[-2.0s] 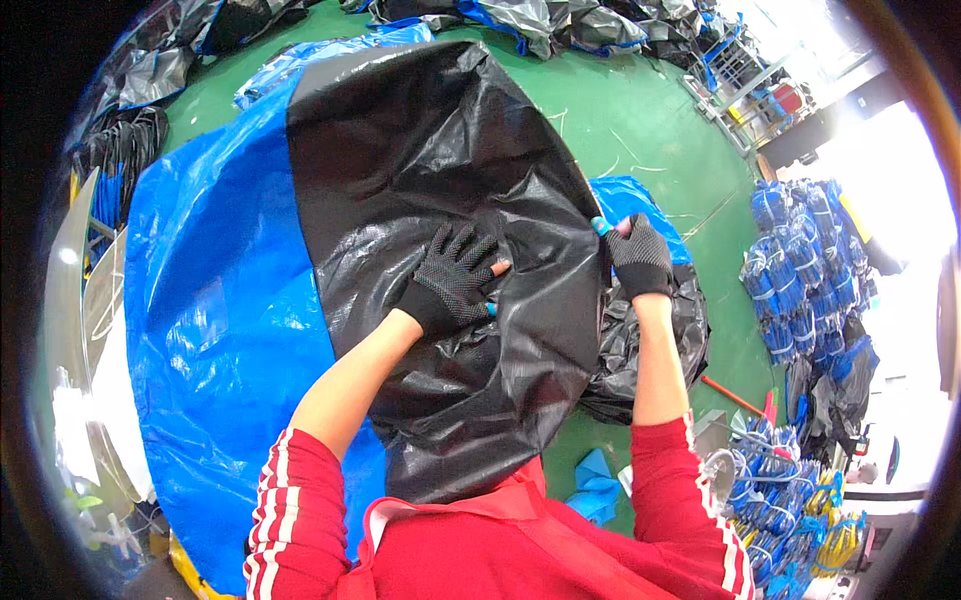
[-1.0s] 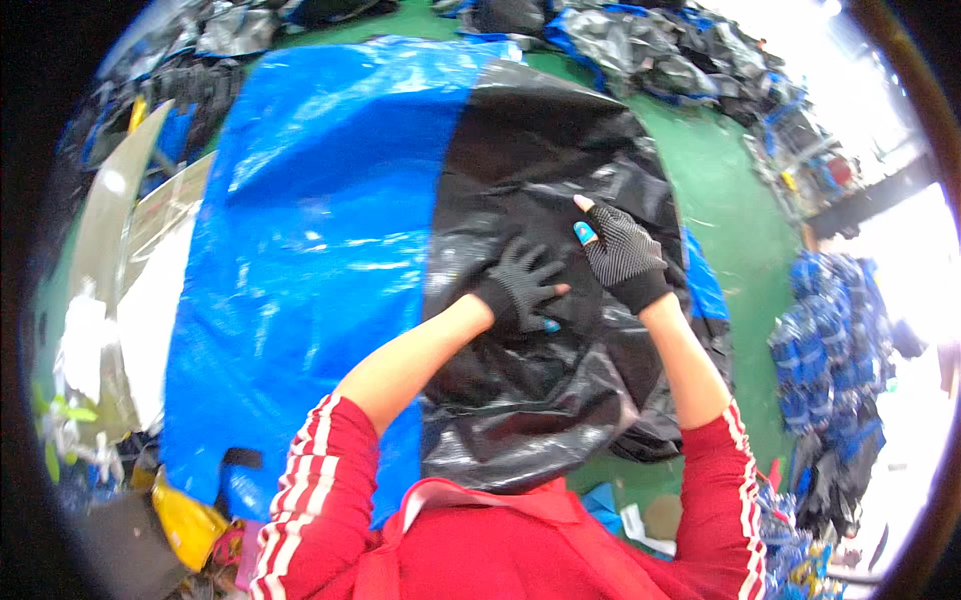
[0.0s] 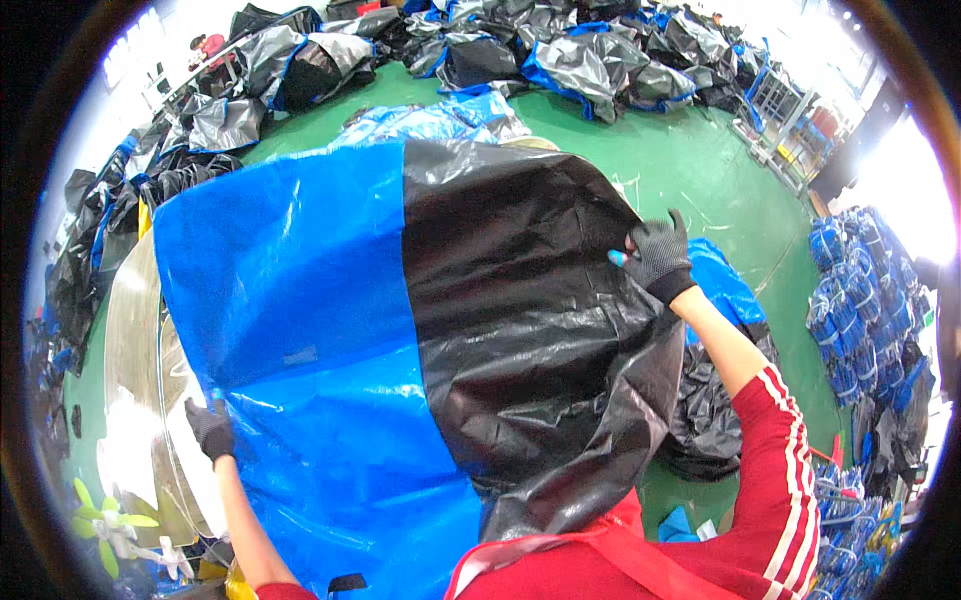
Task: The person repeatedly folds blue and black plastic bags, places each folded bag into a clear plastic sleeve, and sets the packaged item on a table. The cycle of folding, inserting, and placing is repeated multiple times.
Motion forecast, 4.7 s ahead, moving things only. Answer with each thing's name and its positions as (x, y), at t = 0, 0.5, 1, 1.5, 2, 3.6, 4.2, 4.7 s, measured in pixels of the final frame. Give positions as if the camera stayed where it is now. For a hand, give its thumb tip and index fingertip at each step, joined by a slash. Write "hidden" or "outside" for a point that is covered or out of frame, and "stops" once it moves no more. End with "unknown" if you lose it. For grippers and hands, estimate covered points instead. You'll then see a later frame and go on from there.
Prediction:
blue and black plastic bag: (413, 352) (439, 375) (462, 413) (448, 433) (483, 415) (454, 399) (425, 400) (435, 398)
left hand: (214, 391)/(185, 392) (480, 318)/(468, 274) (398, 413)/(371, 373) (232, 400)/(207, 372) (428, 468)/(420, 417) (391, 445)/(407, 416) (225, 515)/(226, 506) (248, 493)/(241, 492)
right hand: (616, 259)/(634, 250) (523, 333)/(523, 322) (582, 389)/(549, 371) (634, 407)/(602, 409) (584, 337)/(572, 297) (529, 300)/(529, 290) (544, 277)/(552, 271) (554, 286)/(567, 284)

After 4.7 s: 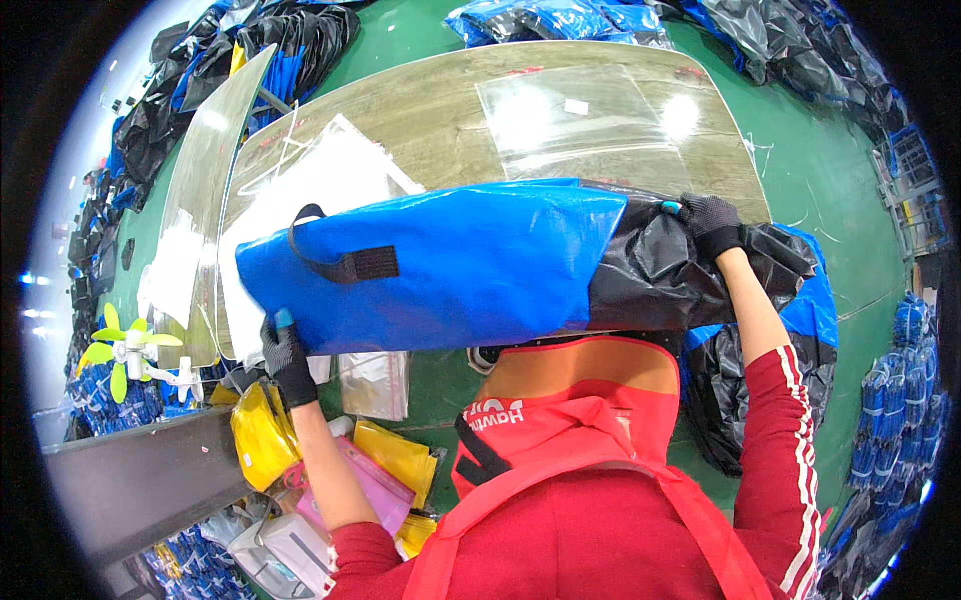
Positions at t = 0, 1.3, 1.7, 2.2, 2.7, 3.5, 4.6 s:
blue and black plastic bag: (518, 267) (580, 262) (514, 262) (490, 281) (486, 279) (569, 240) (591, 250)
left hand: (286, 320)/(279, 319) (669, 307)/(677, 237) (614, 345)/(624, 315) (476, 272)/(478, 231) (288, 281)/(304, 281) (541, 205)/(547, 189) (665, 254)/(683, 206)
right hand: (672, 203)/(684, 208) (785, 279)/(792, 269) (584, 289)/(593, 227) (516, 270)/(529, 211) (447, 256)/(454, 213) (486, 308)/(489, 271) (524, 347)/(511, 320)

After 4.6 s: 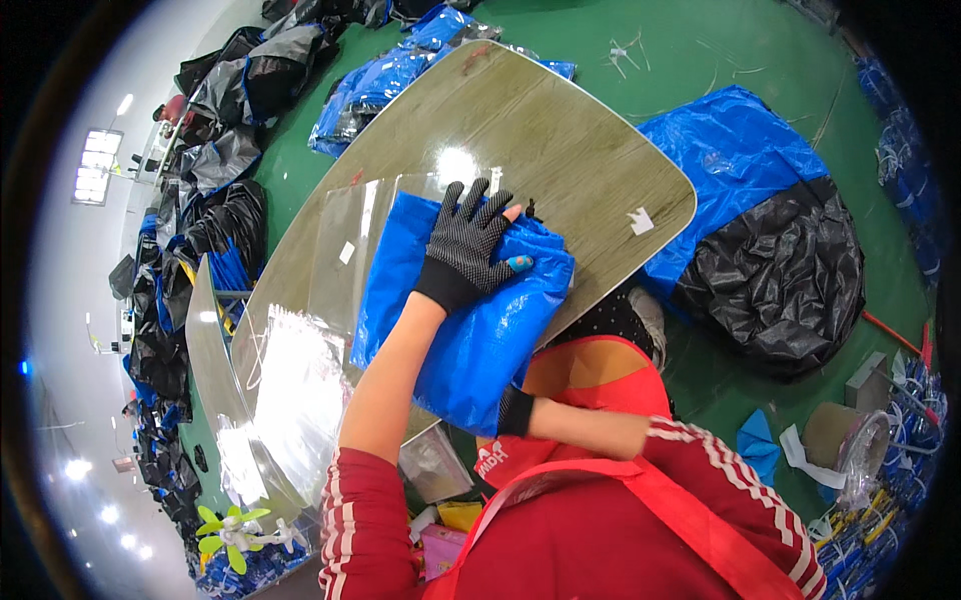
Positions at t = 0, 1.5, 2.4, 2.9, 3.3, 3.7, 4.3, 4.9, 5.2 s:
blue and black plastic bag: (463, 307) (646, 271) (513, 404) (519, 399) (518, 398) (523, 403) (538, 401) (529, 403) (534, 413)
clear plastic sleeve: (368, 247) (424, 272) (413, 273) (429, 248) (446, 251) (487, 259) (501, 297) (478, 330) (501, 353)
left hand: (528, 262)/(517, 204) (496, 300)/(484, 284) (444, 363)/(438, 329) (460, 362)/(441, 341) (427, 359)/(417, 346) (433, 357)/(435, 339) (485, 429)/(483, 423) (448, 444)/(448, 433) (488, 438)/(463, 399)
right hand: (467, 411)/(448, 394) (720, 278)/(713, 235) (537, 243)/(537, 244) (559, 287)/(564, 282) (568, 298)/(583, 286) (614, 341)/(605, 325) (603, 399)/(607, 391) (594, 335)/(597, 331) (573, 376)/(574, 347)

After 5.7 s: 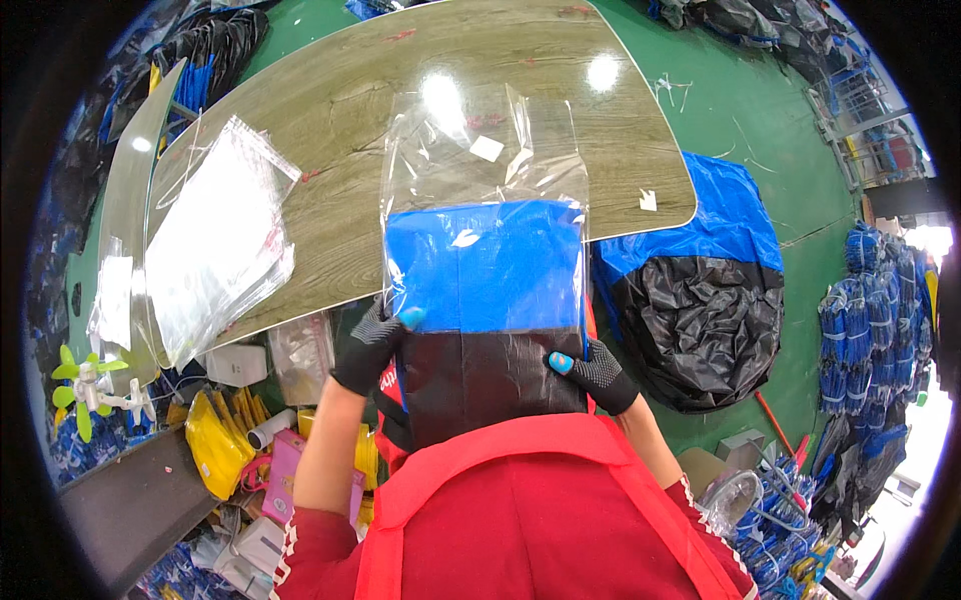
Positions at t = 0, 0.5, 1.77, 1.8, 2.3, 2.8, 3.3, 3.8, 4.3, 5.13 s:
blue and black plastic bag: (486, 319) (479, 315) (482, 318) (485, 318) (490, 321) (475, 317) (462, 153) (500, 109) (499, 72) (477, 282)
clear plastic sleeve: (485, 247) (469, 242) (485, 255) (486, 259) (496, 287) (475, 298) (456, 142) (505, 95) (510, 28) (477, 250)
left hand: (420, 335)/(414, 295) (393, 338)/(400, 312) (412, 349)/(405, 293) (415, 352)/(409, 306) (402, 378)/(411, 352) (427, 384)/(424, 352) (460, 302)/(455, 288) (416, 164)/(360, 73) (184, 64)/(244, 37) (380, 143)/(391, 131)
right hand: (556, 360)/(545, 343) (543, 390)/(536, 357) (533, 343)/(536, 295) (536, 338)/(537, 293) (554, 401)/(545, 379) (535, 373)/(531, 342) (544, 266)/(588, 181) (671, 110)/(686, 64) (750, 0)/outside (396, 124)/(399, 122)

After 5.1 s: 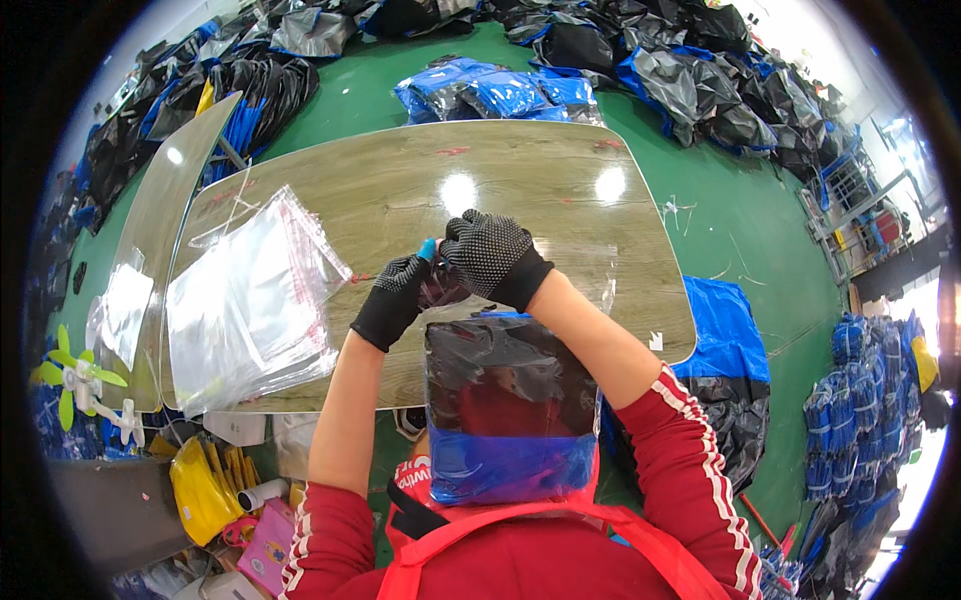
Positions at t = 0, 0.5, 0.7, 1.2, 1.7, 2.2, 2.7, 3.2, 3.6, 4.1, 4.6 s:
blue and black plastic bag: (510, 409) (511, 405) (508, 403) (508, 403) (506, 398) (517, 422) (495, 142) hidden hidden hidden hidden
clear plastic sleeve: (514, 382) (513, 377) (511, 377) (510, 379) (505, 393) (519, 413) (494, 134) hidden hidden hidden hidden
blue and black plastic bag: (724, 382) (724, 382) (724, 382) (724, 382) (724, 382) (724, 382) (698, 373) (749, 312) (608, 362) (502, 310) (490, 293)
left hand: (440, 271)/(447, 258) (431, 261)/(448, 263) (438, 263)/(458, 264) (423, 263)/(444, 267) (395, 297)/(411, 292) (415, 320)/(411, 286) (399, 130)/(411, 134) (425, 156)/(452, 156) (262, 206)/(286, 183) (265, 260)/(252, 267) (575, 377)/(588, 319)
right hand: (457, 256)/(458, 253) (600, 161)/(599, 158) (547, 226)/(536, 211) (592, 167)/(596, 163) (611, 280)/(587, 279) (542, 384)/(537, 347) (625, 367)/(626, 364) (606, 472)/(582, 446) (570, 445)/(553, 414) (720, 290)/(724, 289) (603, 210)/(624, 173)

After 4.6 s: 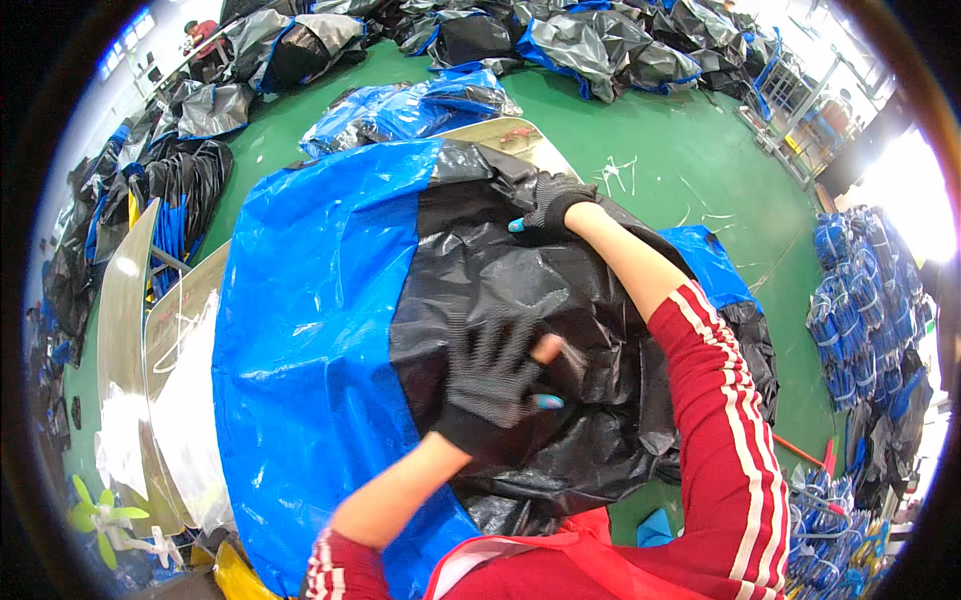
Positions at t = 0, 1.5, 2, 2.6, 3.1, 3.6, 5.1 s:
blue and black plastic bag: (428, 345) (404, 341) (393, 421) (430, 364) (468, 357) (489, 322) (506, 364)
left hand: (539, 406)/(534, 344) (474, 313)/(478, 276) (257, 504)/(238, 492) (182, 490)/(184, 461) (491, 367)/(488, 315) (539, 319)/(546, 282) (561, 326)/(588, 298)
right hand: (523, 213)/(536, 162) (574, 287)/(537, 263) (594, 390)/(574, 366) (598, 369)/(583, 358) (660, 336)/(669, 299) (675, 233)/(678, 233) (621, 384)/(621, 367)

